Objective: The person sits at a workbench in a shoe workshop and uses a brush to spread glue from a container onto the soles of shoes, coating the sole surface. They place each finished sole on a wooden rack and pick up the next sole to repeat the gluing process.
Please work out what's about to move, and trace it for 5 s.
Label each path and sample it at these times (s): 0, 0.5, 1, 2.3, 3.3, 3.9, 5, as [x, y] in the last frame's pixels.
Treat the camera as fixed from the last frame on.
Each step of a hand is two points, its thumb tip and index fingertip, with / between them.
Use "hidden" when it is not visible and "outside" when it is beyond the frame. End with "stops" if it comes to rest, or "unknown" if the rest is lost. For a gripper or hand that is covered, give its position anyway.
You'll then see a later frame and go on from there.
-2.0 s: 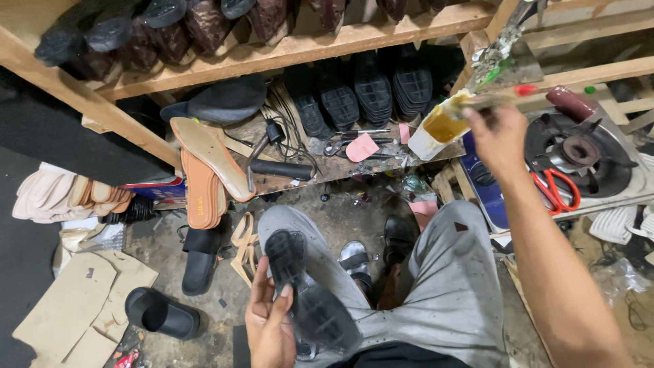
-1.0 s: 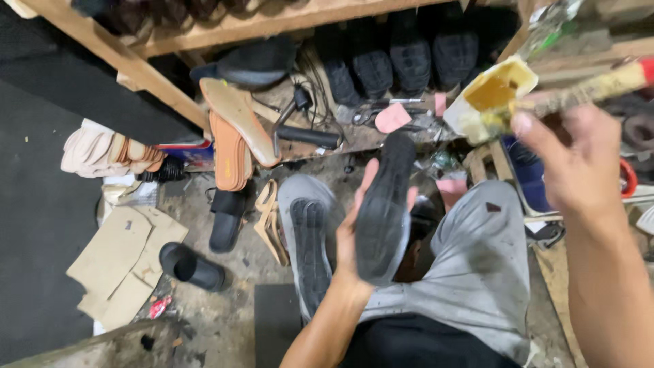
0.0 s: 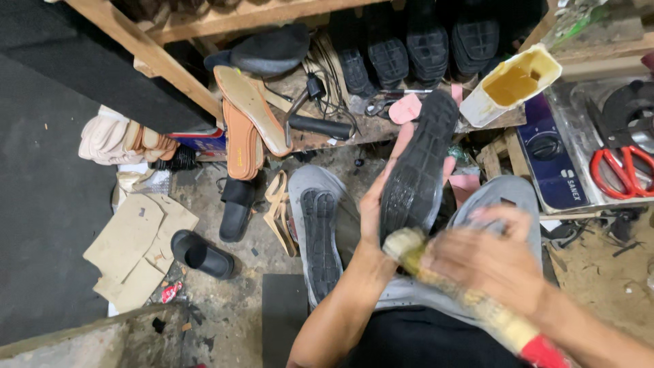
glue brush with red-tipped wooden handle: [475, 302] [421, 317] [436, 279] [461, 190] [535, 66] [501, 169] [437, 319]
black rubber sole: [417, 174] [423, 155] [424, 144] [344, 189] [365, 248] [414, 236] [398, 218]
left hand: [392, 161]/[413, 127] [393, 151]/[417, 116] [392, 140]/[413, 100] [324, 174]/[323, 137] [350, 225]/[360, 197] [395, 215]/[411, 170] [330, 185]/[411, 173]
right hand: [437, 270]/[427, 260] [427, 286]/[417, 267] [429, 264]/[421, 247] [470, 191]/[439, 180] [513, 89]/[533, 89] [476, 185]/[473, 168] [444, 289]/[424, 261]

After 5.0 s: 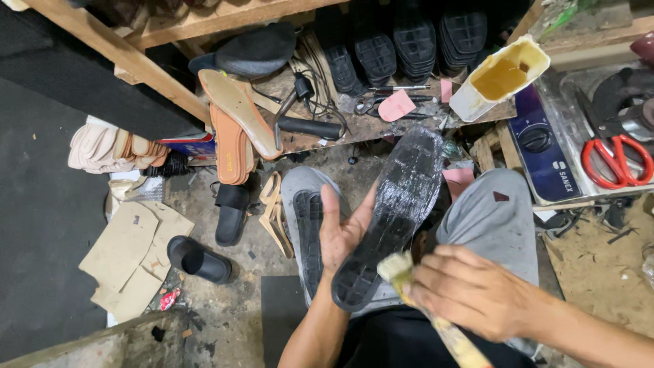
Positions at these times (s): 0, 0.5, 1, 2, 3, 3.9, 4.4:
glue brush with red-tipped wooden handle: [434, 317] [517, 213] [541, 48] [472, 201] [459, 279] [430, 280] [453, 316]
black rubber sole: [391, 218] [391, 218] [377, 230] [404, 180] [411, 176] [432, 162] [419, 164]
left hand: [322, 187]/[403, 171] [318, 187]/[396, 172] [343, 219]/[370, 202] [347, 191]/[400, 154] [337, 180]/[407, 154] [353, 162]/[430, 143] [345, 165]/[418, 139]
right hand: [440, 287]/[420, 259] [468, 221]/[447, 215] [521, 73]/[541, 73] [438, 203]/[438, 184] [437, 255]/[415, 231] [431, 276]/[423, 248] [427, 286]/[408, 259]

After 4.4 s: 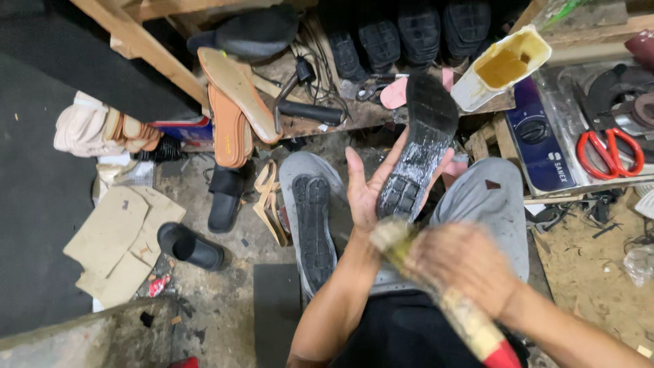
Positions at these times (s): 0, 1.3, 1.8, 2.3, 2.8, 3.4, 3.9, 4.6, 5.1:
glue brush with red-tipped wooden handle: [450, 298] outside outside outside outside outside [565, 49] [529, 52] [517, 138]
black rubber sole: [419, 151] [523, 164] outside outside outside outside hidden hidden hidden
black rubber sole: [315, 232] [315, 232] [315, 232] [315, 232] [315, 232] [315, 232] [294, 228] [328, 198] [421, 143]
left hand: [345, 149]/[419, 126] [433, 211]/[433, 163] [321, 224]/[298, 205] [302, 180]/[278, 168] [297, 191]/[275, 180] [295, 192]/[274, 184] [277, 231]/[271, 217] [294, 216]/[325, 188] [386, 145]/[400, 111]
right hand: [424, 271]/[406, 244] [546, 250]/outside outside outside outside outside [536, 62]/[538, 61] [512, 74]/[526, 71] [477, 161]/[471, 146]

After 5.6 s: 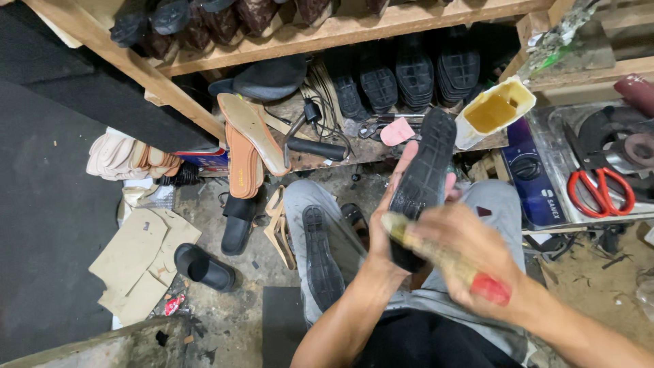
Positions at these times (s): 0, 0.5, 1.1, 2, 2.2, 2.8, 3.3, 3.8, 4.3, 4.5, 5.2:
glue brush with red-tipped wooden handle: [447, 258] [488, 277] [435, 321] [516, 153] [460, 185] [488, 103] [492, 102] [536, 118] [510, 190] [480, 218] [472, 249]
black rubber sole: [422, 186] [422, 186] [413, 179] [403, 178] [354, 178] [349, 243] [374, 228] [391, 227] [412, 224] [416, 222] [403, 208]
left hand: [398, 179]/[414, 146] [398, 171]/[419, 137] [389, 163]/[414, 128] [349, 160]/[395, 139] [330, 174]/[355, 138] [334, 226]/[350, 200] [355, 217]/[362, 184] [373, 220]/[381, 175] [394, 223]/[406, 171] [367, 211]/[414, 178] [328, 193]/[406, 174]
right hand: [442, 248]/[424, 225] [445, 260]/[427, 243] [445, 296]/[427, 277] [507, 154]/[480, 144] [473, 185]/[455, 174] [484, 118]/[497, 114] [487, 118]/[499, 111] [500, 145]/[500, 132] [459, 196]/[460, 178] [441, 216]/[441, 197] [453, 234]/[445, 221]

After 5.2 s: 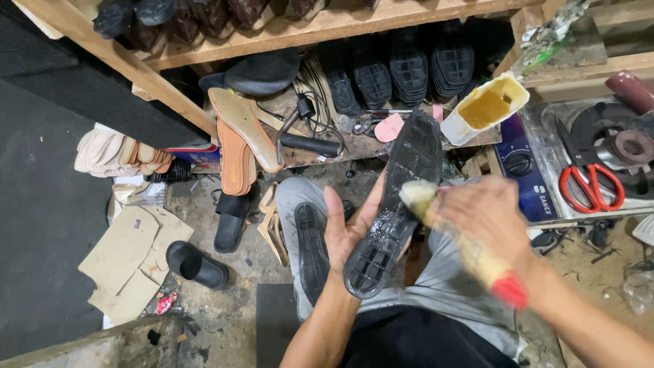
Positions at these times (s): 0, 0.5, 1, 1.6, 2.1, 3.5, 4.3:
glue brush with red-tipped wooden handle: [465, 245] [447, 291] [528, 199] [448, 272] [424, 310] [414, 320] [512, 196]
black rubber sole: [396, 204] [396, 205] [394, 205] [412, 186] [420, 172] [425, 162] [380, 144]
left hand: [321, 189]/[400, 171] [324, 184]/[401, 169] [322, 182]/[397, 171] [343, 178]/[415, 155] [342, 171]/[417, 148] [356, 156]/[428, 135] [361, 157]/[349, 123]
right hand: [447, 231]/[438, 218] [445, 253]/[425, 237] [477, 215]/[466, 201] [435, 262]/[418, 238] [425, 291]/[415, 267] [420, 285]/[410, 265] [430, 234]/[503, 157]

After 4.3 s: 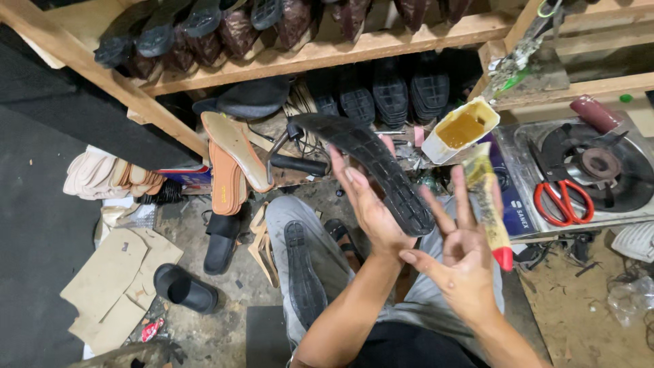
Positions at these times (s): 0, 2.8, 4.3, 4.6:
glue brush with red-tipped wooden handle: [488, 210] [535, 129] [474, 189] [432, 255]
black rubber sole: [368, 164] outside hidden hidden
black rubber sole: [305, 274] [305, 274] [388, 214] [394, 204]
left hand: [347, 175]/[335, 144] [291, 263]/[275, 253] [366, 200]/[379, 169] [371, 195]/[385, 165]
right hand: [414, 248]/[479, 174] [509, 130]/[512, 120] [447, 212]/[439, 198] [412, 262]/[402, 247]

